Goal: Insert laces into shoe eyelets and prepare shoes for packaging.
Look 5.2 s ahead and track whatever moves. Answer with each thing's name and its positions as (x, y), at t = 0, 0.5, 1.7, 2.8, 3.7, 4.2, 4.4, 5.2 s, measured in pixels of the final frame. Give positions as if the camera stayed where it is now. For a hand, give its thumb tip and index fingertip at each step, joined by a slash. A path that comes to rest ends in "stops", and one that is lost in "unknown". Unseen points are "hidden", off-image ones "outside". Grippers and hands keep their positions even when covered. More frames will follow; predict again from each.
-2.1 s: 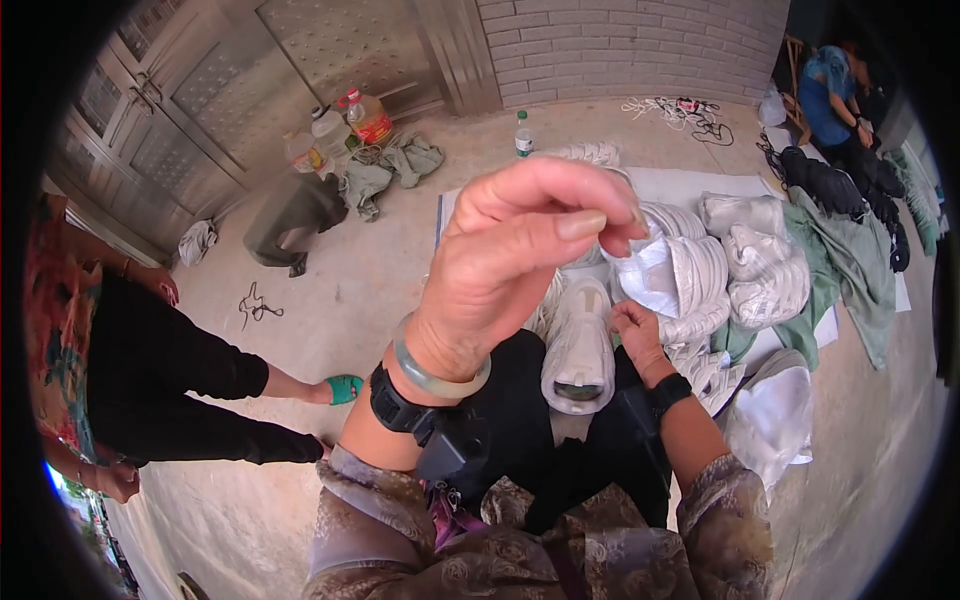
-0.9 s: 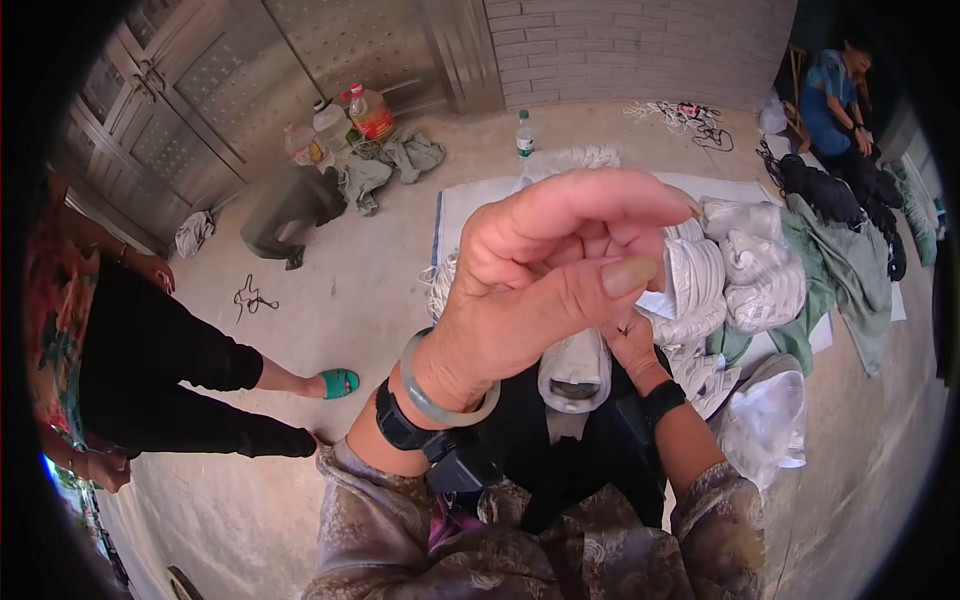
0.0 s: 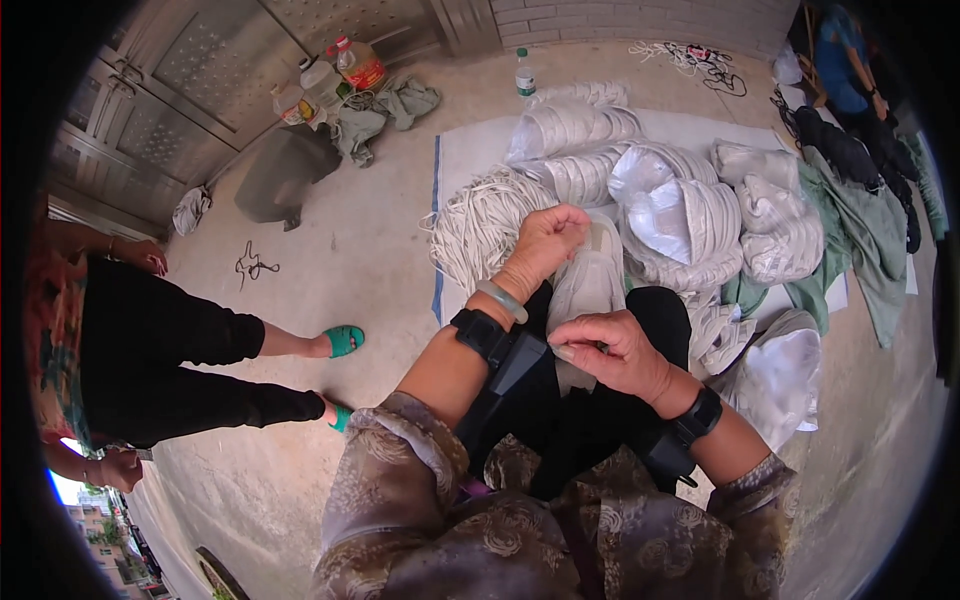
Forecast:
flat white shoelace: hidden hidden hidden hidden hidden hidden (513, 273) (599, 260)
left hand: (586, 230)/(590, 227) (567, 240)/(573, 240) (577, 305)/(595, 292) (573, 319)/(568, 278) (515, 250)/(515, 252) (524, 274)/(519, 276) (522, 268)/(519, 270) (631, 187)/(627, 205)
right hand: (567, 352)/(559, 345) (621, 263)/(618, 262) (626, 250)/(621, 248) (677, 309)/(680, 301) (680, 311)/(677, 314) (689, 327)/(687, 326) (686, 323)/(683, 322) (593, 244)/(576, 198)

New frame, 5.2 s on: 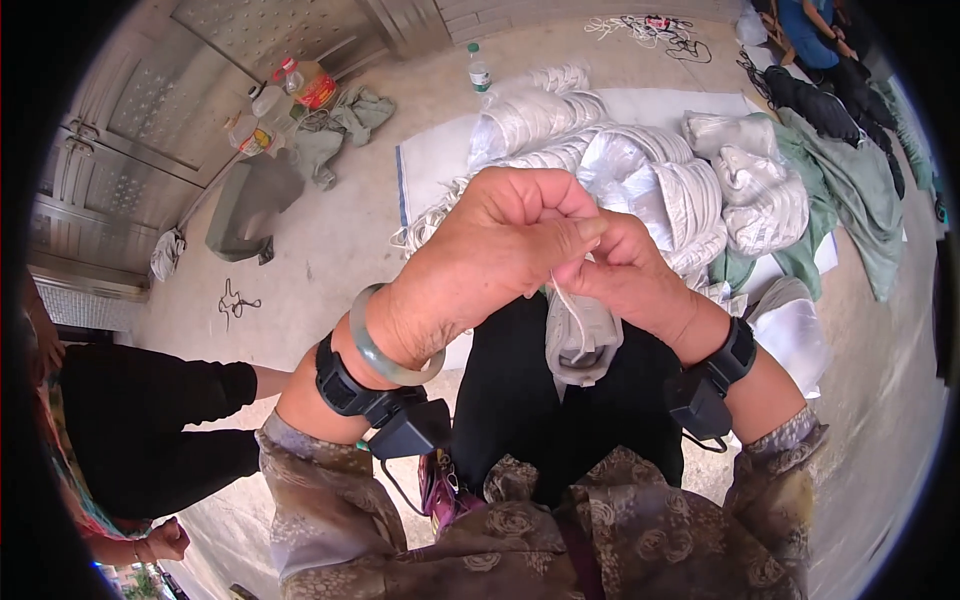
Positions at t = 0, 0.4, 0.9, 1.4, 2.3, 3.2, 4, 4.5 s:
flat white shoelace: (569, 304) (586, 201) (672, 136) (717, 148) (788, 125) (604, 250) (609, 317) (571, 260)
left hand: (597, 224)/(594, 244) (547, 284)/(526, 308) (439, 289)/(444, 299) (454, 281)/(458, 300) (523, 240)/(518, 267) (583, 310)/(593, 268) (599, 366)/(630, 329) (537, 243)/(543, 228)
right hand: (562, 279)/(537, 229) (599, 122)/(573, 127) unknown

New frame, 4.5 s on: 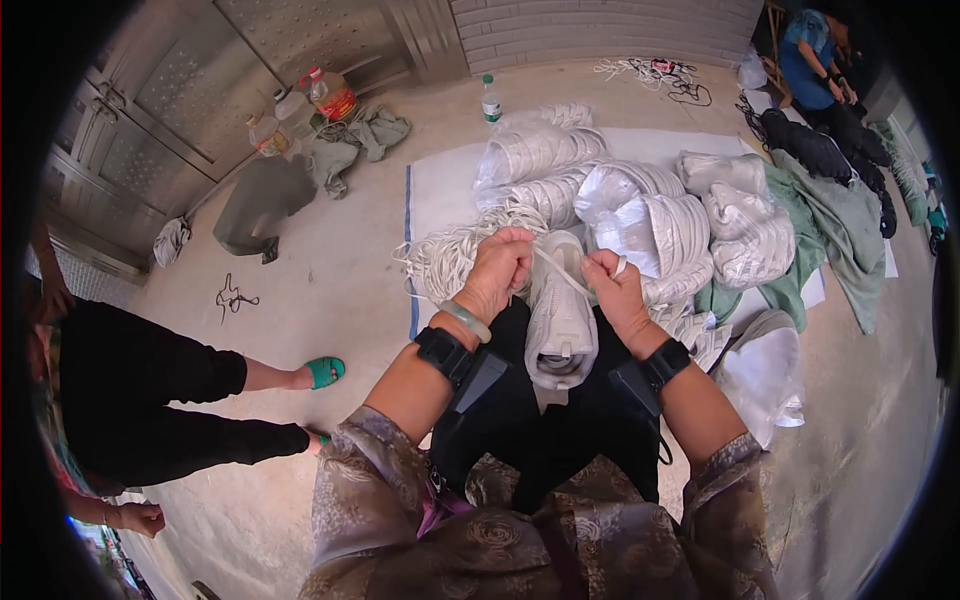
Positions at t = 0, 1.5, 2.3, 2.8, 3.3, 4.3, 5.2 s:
flat white shoelace: (561, 271) (554, 251) (593, 283) (647, 273) (735, 237) (691, 343) (607, 263)
left hand: (532, 254)/(537, 242) (519, 235)/(519, 229) (554, 274)/(555, 288) (515, 266)/(517, 291) (564, 258)/(563, 285) (528, 268)/(531, 292) (570, 242)/(572, 262)
right hand: (589, 257)/(584, 271) (594, 240)/(599, 249) (598, 303)/(583, 324) (805, 217)/(777, 234) unknown

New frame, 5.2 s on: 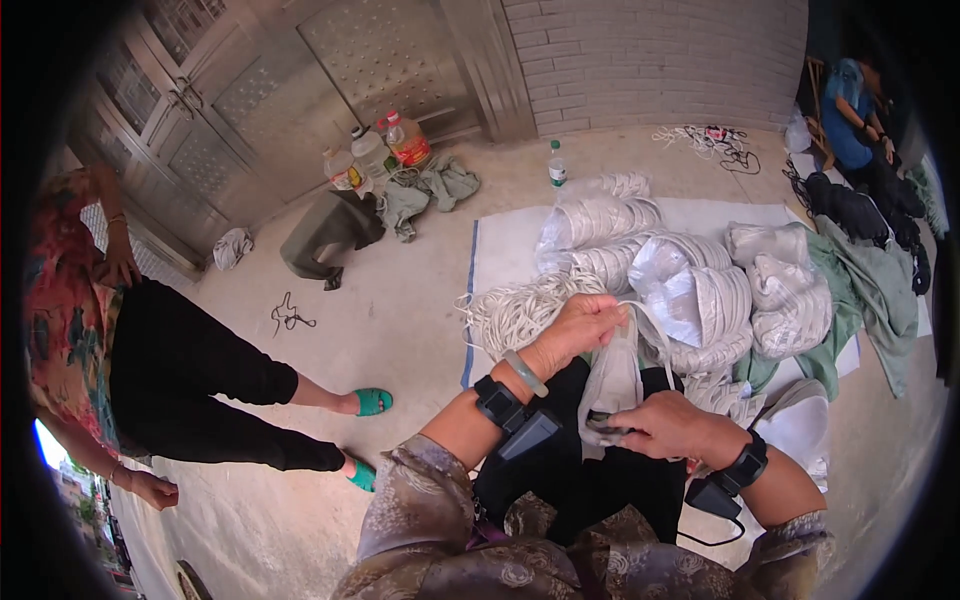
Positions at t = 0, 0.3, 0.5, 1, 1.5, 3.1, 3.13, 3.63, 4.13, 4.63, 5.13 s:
white sneaker upper: (614, 378) (614, 378) (614, 378) (614, 378) (613, 370) (613, 349) (613, 351) (619, 358) stops
flat white shoelace: (654, 330) (655, 356) (651, 369) (625, 369) (621, 377) (636, 349) (635, 348) (633, 359) (650, 360) (669, 356) (677, 363)
left hand: (624, 309)/(625, 327) (626, 341)/(618, 353) (635, 379)/(627, 376) (601, 373)/(599, 367) (613, 378)/(613, 360) (597, 390)/(592, 353) (597, 391)/(591, 353) (606, 392)/(600, 363) (505, 322)/(494, 282) (501, 318)/(501, 314) (490, 416)/(488, 393)
right hand: (628, 444)/(612, 427) (686, 405)/(688, 386) (650, 379)/(649, 349) (645, 374)/(647, 374) (630, 372)/(625, 376) (636, 354)/(637, 349) (637, 352)/(638, 347) (647, 364)/(645, 360) (660, 363)/(659, 362) (690, 348)/(690, 353) (694, 365)/(690, 363)

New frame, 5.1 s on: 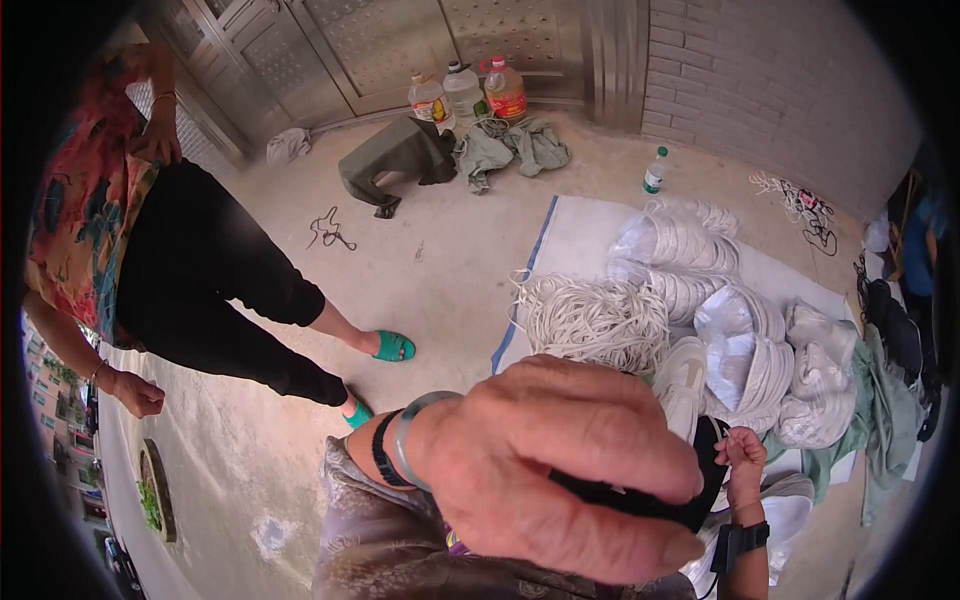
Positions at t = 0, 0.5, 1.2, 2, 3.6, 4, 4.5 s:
white sneaker upper: (678, 390) (678, 390) (678, 390) (678, 390) (771, 385) (762, 386) (764, 381)
flat white shoelace: (717, 429) (714, 413) hidden hidden (676, 392) stops
left hand: (606, 509)/(642, 515) (636, 405)/(658, 390) (499, 211)/(485, 195) (536, 247)/(530, 243) (659, 390)/(660, 369) stops
right hand: (731, 437)/(728, 434) (736, 435)/(734, 431) (733, 429)/(733, 427) (730, 426)/(731, 422) (691, 405)/(694, 404) (684, 399)/(686, 402) (681, 402)/(681, 403)

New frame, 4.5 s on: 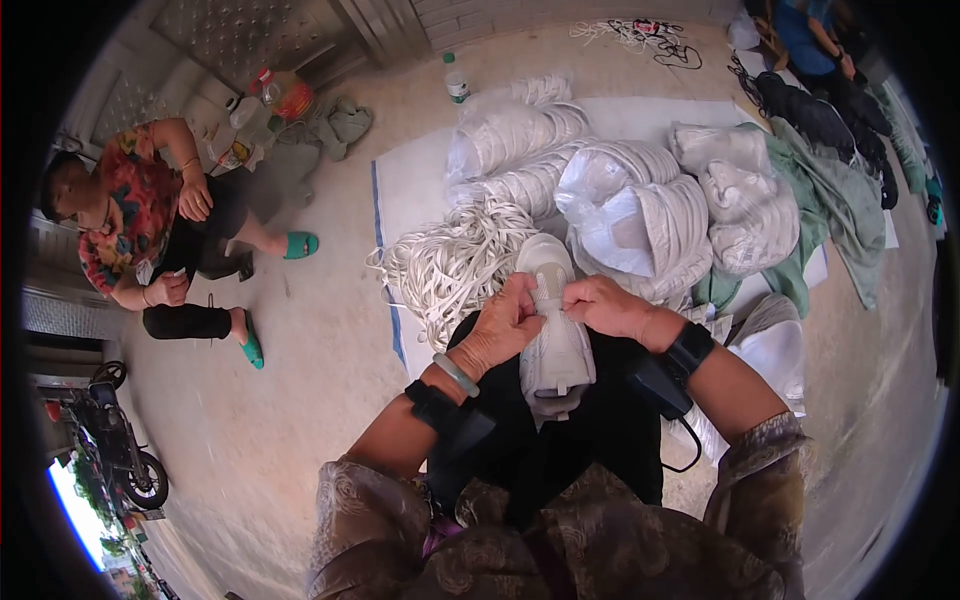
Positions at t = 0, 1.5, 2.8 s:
flat white shoelace: (550, 304) (550, 313) (590, 303)
left hand: (536, 319)/(533, 286) (541, 324)/(536, 318) (505, 321)/(510, 317)
right hand: (568, 312)/(570, 311) (564, 316)/(564, 316) (663, 299)/(657, 290)

